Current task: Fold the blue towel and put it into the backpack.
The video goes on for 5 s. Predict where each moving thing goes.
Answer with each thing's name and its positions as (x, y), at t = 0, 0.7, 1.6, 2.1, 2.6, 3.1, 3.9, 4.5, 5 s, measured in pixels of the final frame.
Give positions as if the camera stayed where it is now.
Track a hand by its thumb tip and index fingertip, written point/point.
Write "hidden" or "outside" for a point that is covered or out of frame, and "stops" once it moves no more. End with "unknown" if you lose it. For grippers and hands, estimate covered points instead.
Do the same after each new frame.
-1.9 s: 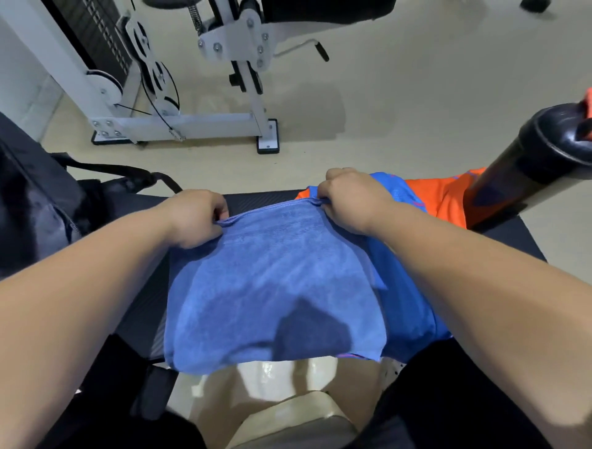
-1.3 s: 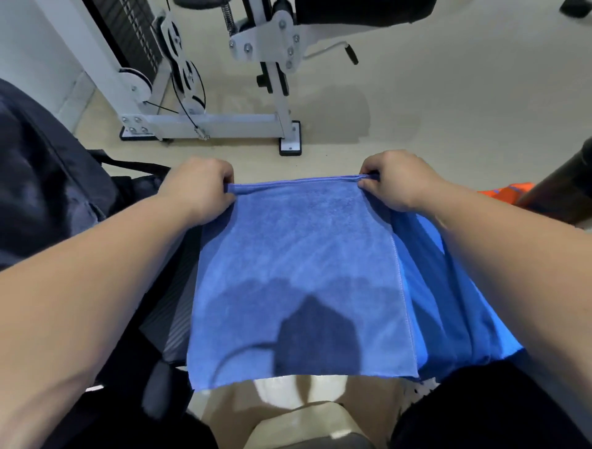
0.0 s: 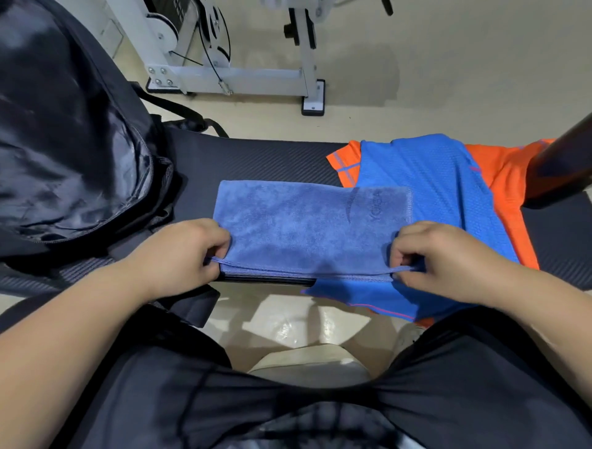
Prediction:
blue towel: (313, 230) (310, 228) (301, 229) (299, 227) (301, 227) (308, 224) (389, 236) (377, 230) (368, 232)
left hand: (210, 266)/(214, 259) (291, 222)/(269, 181) (243, 232)/(242, 201) (233, 212)/(240, 191) (238, 204)/(245, 181) (271, 203)/(278, 168) (384, 203)/(392, 172) (403, 245)/(372, 181) (340, 246)/(318, 227)
right hand: (402, 279)/(401, 271) (323, 236)/(342, 183) (286, 233)/(314, 183) (286, 230)/(313, 182) (285, 231)/(313, 183) (315, 202)/(328, 169) (395, 217)/(417, 213) (392, 211)/(393, 205) (398, 208)/(394, 170)

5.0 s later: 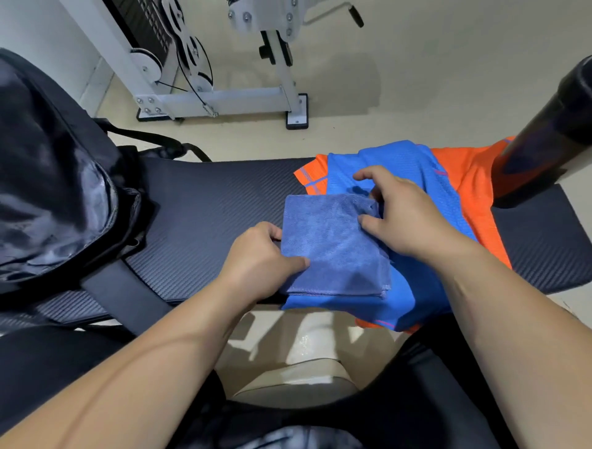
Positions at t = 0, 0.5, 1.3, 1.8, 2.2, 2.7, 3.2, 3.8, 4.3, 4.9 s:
blue towel: (335, 245) (269, 234) (267, 204) (264, 215) (270, 214) (281, 218) (261, 227) (85, 176) outside outside
black backpack: (56, 181) (56, 181) (56, 181) (56, 181) (56, 181) (56, 181) (56, 181) (56, 181) outside (36, 156)
left hand: (308, 261)/(286, 244) (243, 201)/(234, 182) (237, 191)/(230, 187) (261, 276)/(247, 209) (263, 175)/(262, 162) (267, 203)/(260, 186) (252, 227)/(253, 187) (71, 179)/(65, 123) outside outside
right hand: (363, 219)/(356, 181) (303, 263)/(320, 247) (285, 189)/(288, 171) (277, 271)/(280, 208) (269, 247)/(278, 207) (280, 186)/(281, 166) (266, 218)/(271, 190) (88, 138)/(81, 107) outside (108, 223)/(88, 188)

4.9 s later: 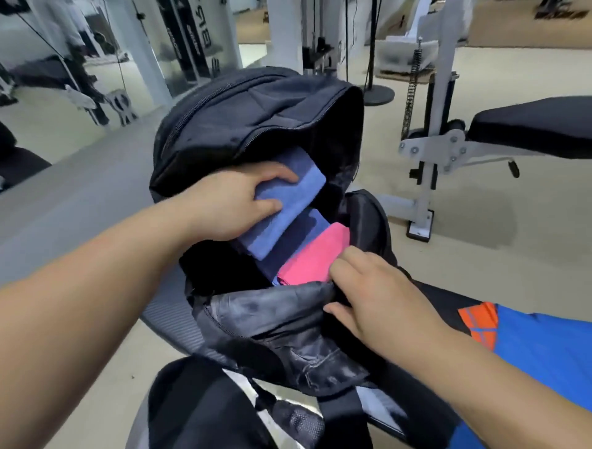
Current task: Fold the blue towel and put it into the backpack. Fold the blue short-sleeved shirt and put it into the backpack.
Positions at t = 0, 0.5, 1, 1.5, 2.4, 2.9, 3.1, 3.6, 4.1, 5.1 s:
blue towel: (287, 202) (311, 231) (305, 239) (333, 230) (333, 230) hidden hidden hidden hidden hidden
blue short-sleeved shirt: (546, 356) (546, 356) (546, 356) (546, 356) (546, 356) (546, 356) outside outside (573, 448) (555, 441)
black backpack: (273, 231) (273, 235) (259, 237) (268, 237) (180, 211) (291, 270) stops
left hand: (277, 203)/(294, 176) (303, 236)/(316, 216) (298, 255)/(314, 219) (342, 222)/(350, 192) (251, 250)/(260, 207) (485, 363)/(458, 325) (509, 395)/(478, 368) (442, 367)/(435, 365) (346, 358)/(339, 351) (424, 382)/(382, 351)
right hand: (329, 316)/(341, 292) (346, 315)/(358, 293) (335, 305)/(350, 274) (339, 309)/(400, 224) (261, 272)/(286, 214) (485, 354)/(502, 331) (575, 399)/outside (582, 402)/outside (537, 388)/(560, 367) (532, 379)/(536, 379)

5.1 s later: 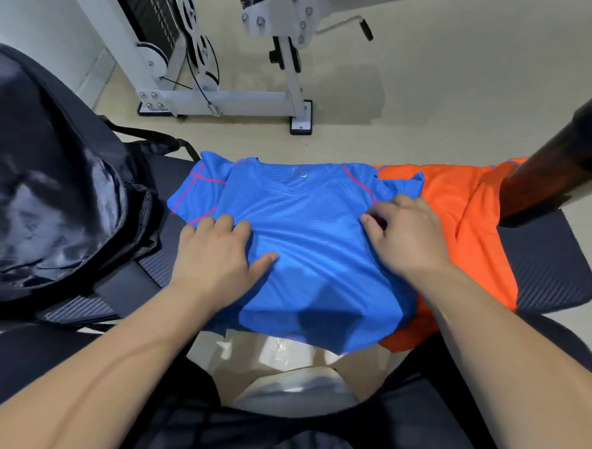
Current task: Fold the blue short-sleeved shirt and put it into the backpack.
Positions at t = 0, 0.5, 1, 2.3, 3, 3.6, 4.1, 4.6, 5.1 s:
blue short-sleeved shirt: (301, 250) (308, 253) (311, 257) (321, 252) (302, 239) (276, 257) (278, 252) (283, 252) (287, 259)
left hand: (274, 254)/(239, 242) (317, 247)/(304, 201) (345, 241)/(332, 191) (339, 229)/(320, 183) (327, 252)/(315, 208) (209, 191)/(194, 167) (207, 194)/(195, 178) (209, 190)/(195, 188) (189, 159)/(188, 181)
right hand: (364, 216)/(371, 216) (399, 201)/(413, 198) (386, 206)/(413, 194) (358, 200)/(361, 191) (338, 223)/(363, 182) (264, 235)/(275, 192) stops

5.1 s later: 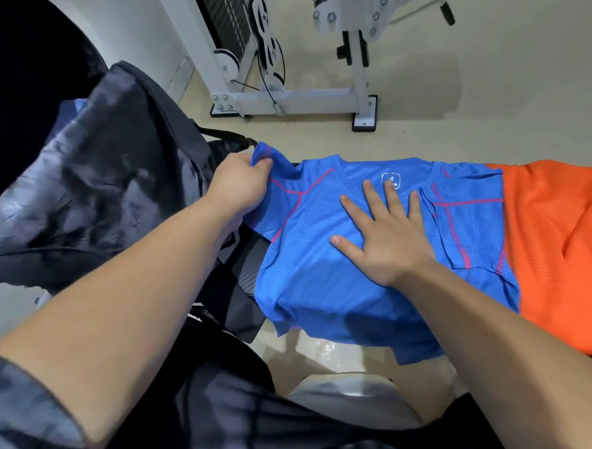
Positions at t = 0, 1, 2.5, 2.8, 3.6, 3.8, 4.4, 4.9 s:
blue short-sleeved shirt: (365, 264) (379, 252) (378, 232) (374, 262) (373, 257) (376, 258) (375, 233) (377, 244)
left hand: (264, 159)/(262, 179) (315, 180)/(306, 154) (285, 133)/(295, 126) (280, 216)/(287, 212) (315, 207)/(301, 188) (307, 208)/(295, 195) (312, 136)/(302, 129) (293, 164)/(288, 160)
right hand: (336, 234)/(346, 193) (455, 189)/(481, 160) (488, 128)/(495, 124) (480, 236)/(491, 229) (447, 215)/(460, 192) (457, 218)/(481, 206) (465, 141)/(472, 133) (482, 170)/(490, 164)

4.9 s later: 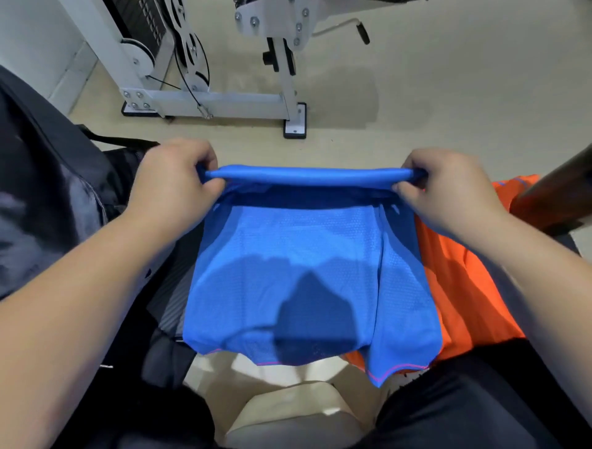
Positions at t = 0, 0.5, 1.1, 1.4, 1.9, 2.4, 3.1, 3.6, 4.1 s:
blue short-sleeved shirt: (310, 264) (311, 271) (311, 265) (311, 261) (310, 213) (305, 236) (307, 232) (301, 250) (301, 258)
left hand: (215, 182)/(209, 177) (227, 203)/(223, 208) (250, 208)/(244, 208) (248, 197)/(242, 202) (235, 156)/(231, 160) (227, 245)/(218, 244) (237, 187)/(232, 183) (216, 259)/(215, 257) (237, 223)/(215, 243)
right hand: (400, 187)/(405, 182) (383, 215)/(391, 213) (372, 213)/(377, 205) (375, 200)/(392, 200) (385, 158)/(398, 158) (387, 249)/(395, 244) (371, 199)/(375, 190) (396, 262)/(398, 253) (360, 243)/(381, 248)

